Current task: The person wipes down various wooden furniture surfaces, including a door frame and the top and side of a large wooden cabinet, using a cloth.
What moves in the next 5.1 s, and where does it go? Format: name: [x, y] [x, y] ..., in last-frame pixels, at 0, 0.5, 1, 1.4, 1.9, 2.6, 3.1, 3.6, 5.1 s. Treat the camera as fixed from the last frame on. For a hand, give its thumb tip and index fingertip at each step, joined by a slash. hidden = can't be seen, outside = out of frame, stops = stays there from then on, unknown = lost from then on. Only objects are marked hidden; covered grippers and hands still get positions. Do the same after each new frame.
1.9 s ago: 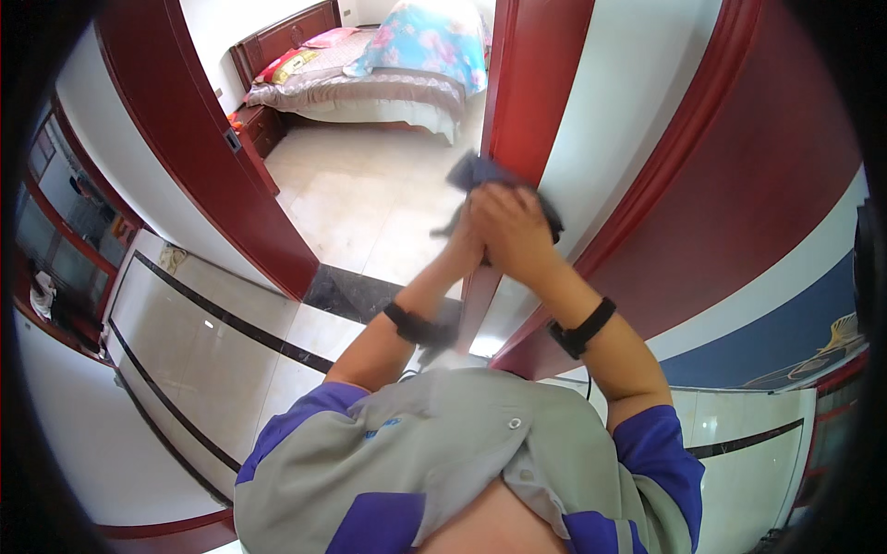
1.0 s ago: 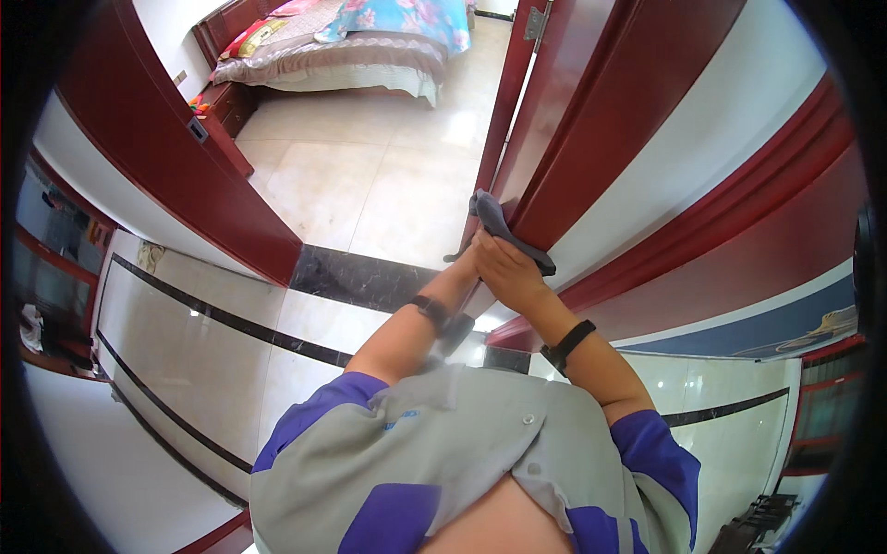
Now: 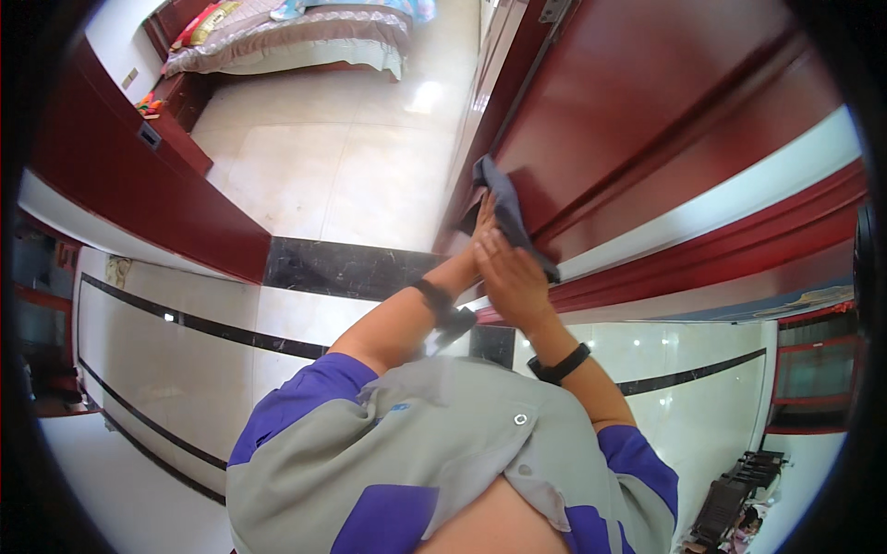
blue-gray cleaning cloth: [509, 215] [528, 166] [512, 184] [517, 181] [519, 197] [515, 237] [564, 207] [511, 194] hidden
left hand: [515, 239]/[510, 209] [544, 214]/[543, 184] [516, 208]/[510, 175] [535, 204]/[538, 158] [510, 210]/[518, 176] [503, 272]/[535, 257] [556, 247]/[576, 193] [504, 224]/[525, 190] unknown
right hand: [493, 266]/[482, 245] [506, 231]/[505, 204] [500, 251]/[494, 225] [515, 254]/[500, 232] [517, 260]/[518, 234] [508, 278]/[519, 264] [535, 259]/[553, 243] [498, 229]/[518, 213] unknown

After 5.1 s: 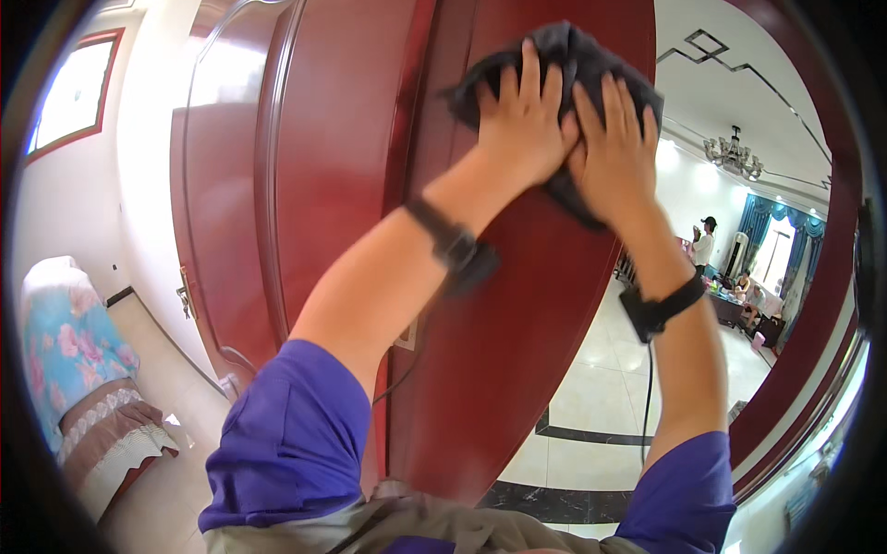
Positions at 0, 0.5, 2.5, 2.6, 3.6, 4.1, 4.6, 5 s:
blue-gray cleaning cloth: [565, 86] [538, 169] [456, 377] [452, 383] [515, 333] [467, 454] [500, 377] [482, 427]
left hand: [562, 123]/[550, 73] [531, 135]/[515, 83] [462, 404]/[450, 386] [459, 412]/[445, 395] [499, 363]/[507, 327] [456, 470]/[466, 455] [495, 401]/[500, 377] [481, 442]/[492, 425]
right hand: [573, 150]/[575, 101] [566, 155]/[574, 100] [471, 419]/[463, 400] [468, 426]/[459, 410] [537, 358]/[548, 338] [475, 460]/[478, 458] [509, 399]/[519, 381] [485, 430]/[496, 426]

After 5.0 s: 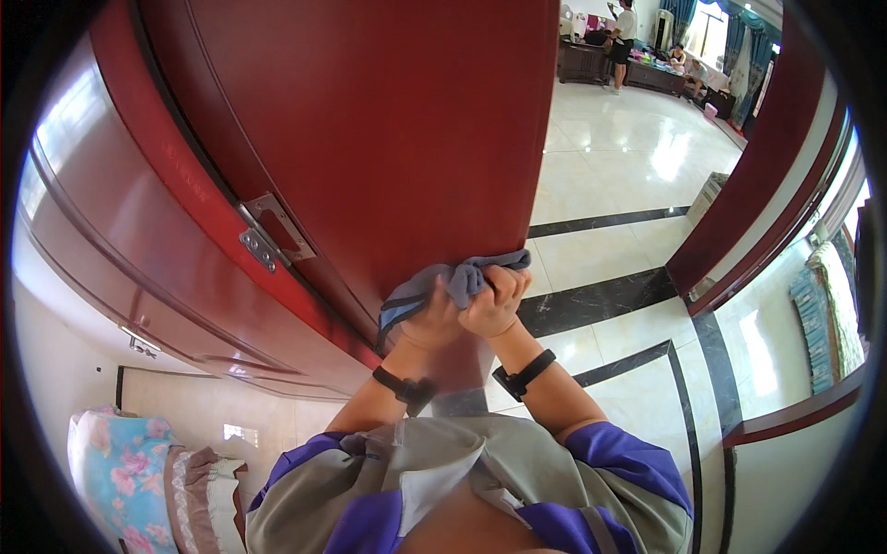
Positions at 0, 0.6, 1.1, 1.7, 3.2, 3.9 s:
blue-gray cleaning cloth: [457, 283] [442, 213] [433, 293] [473, 217] [477, 306] [461, 183]
left hand: [465, 297]/[467, 275] [460, 241]/[437, 213] [455, 309]/[441, 288] [493, 247]/[484, 212] [476, 337]/[498, 306] [460, 233]/[471, 196]
right hand: [462, 285]/[472, 277] [479, 226]/[487, 198] [459, 290]/[467, 284] [499, 239]/[502, 204] [488, 318]/[495, 311] [474, 230]/[513, 183]

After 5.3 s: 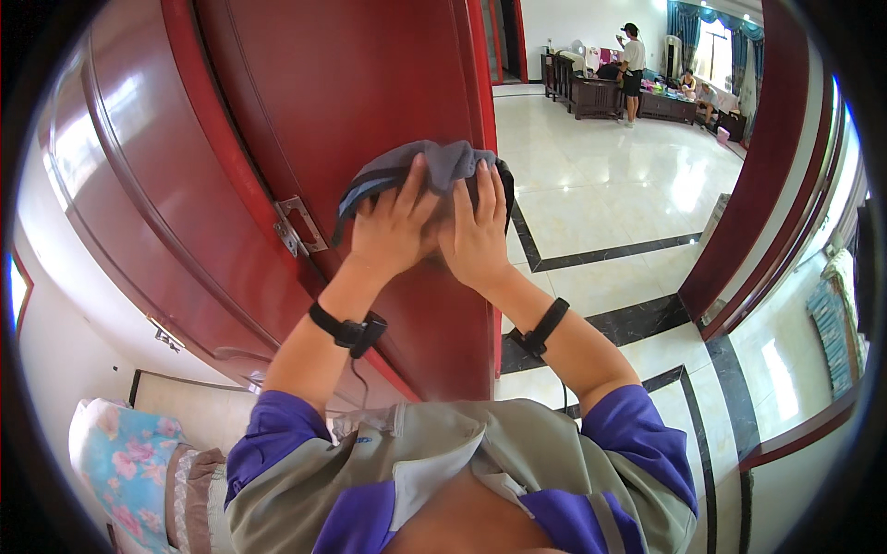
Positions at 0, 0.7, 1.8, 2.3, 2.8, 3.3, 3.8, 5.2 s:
blue-gray cleaning cloth: [437, 173] [424, 113] [425, 122] [455, 285] [410, 189] [417, 305] [360, 280] [284, 317]
left hand: [435, 216]/[440, 175] [424, 159]/[422, 111] [428, 165]/[422, 116] [454, 308]/[449, 284] [407, 241]/[397, 201] [412, 329]/[400, 311] [385, 344]/[362, 314] [307, 333]/[281, 317]
right hand: [447, 217]/[458, 174] [438, 158]/[446, 108] [444, 159]/[447, 113] [467, 294]/[466, 278] [424, 198]/[408, 184] [401, 320]/[395, 310] [359, 298]/[349, 295] [283, 341]/[265, 338]

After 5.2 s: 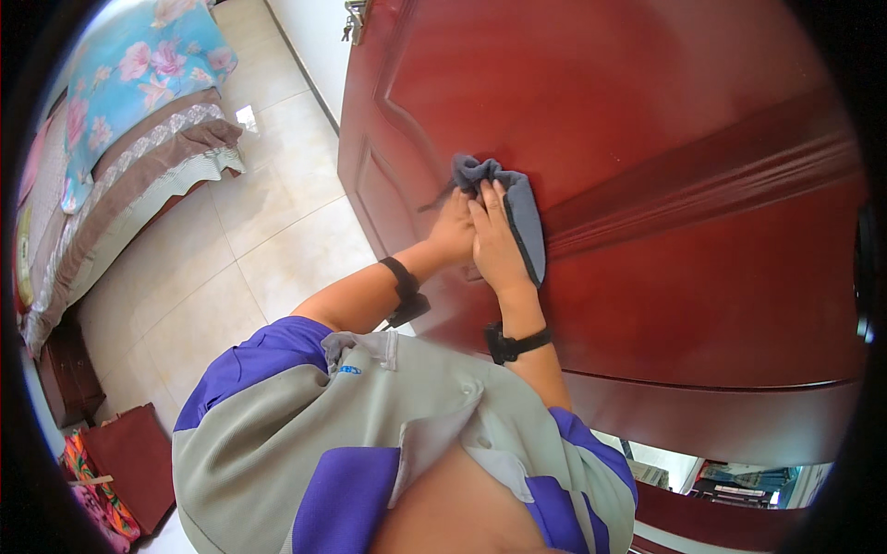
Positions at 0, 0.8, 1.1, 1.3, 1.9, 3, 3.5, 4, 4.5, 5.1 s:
blue-gray cleaning cloth: [507, 202] [504, 200] [388, 305] [310, 420] outside outside hidden hidden hidden hidden
left hand: [493, 229]/[496, 187] [483, 203]/[477, 180] [377, 288]/[374, 273] [282, 414]/[282, 392] outside unknown
right hand: [484, 223]/[474, 196] [511, 225]/[503, 201] [410, 277]/[398, 263] [336, 414]/[293, 388] outside unknown

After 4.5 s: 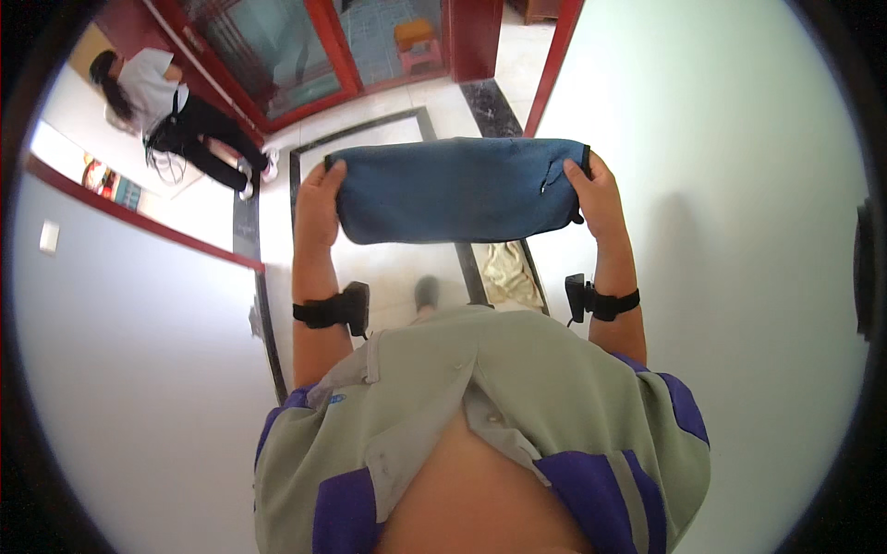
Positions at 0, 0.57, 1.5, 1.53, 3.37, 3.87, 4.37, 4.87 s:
blue-gray cleaning cloth: [457, 190] [492, 68] outside outside [639, 20] [653, 20] [693, 23] [701, 53]
left hand: [339, 167]/[349, 165] [439, 51]/[450, 45] [536, 4]/outside [537, 0]/outside [636, 36]/[642, 27] [652, 35]/[653, 26] [695, 30]/[707, 20] [701, 63]/[708, 57]
right hand: [566, 162]/[562, 158] [558, 74]/[567, 66] [517, 9]/outside [516, 6]/outside [614, 15]/[622, 6] [632, 13]/[640, 9] [669, 22]/[674, 22] [687, 41]/[689, 43]

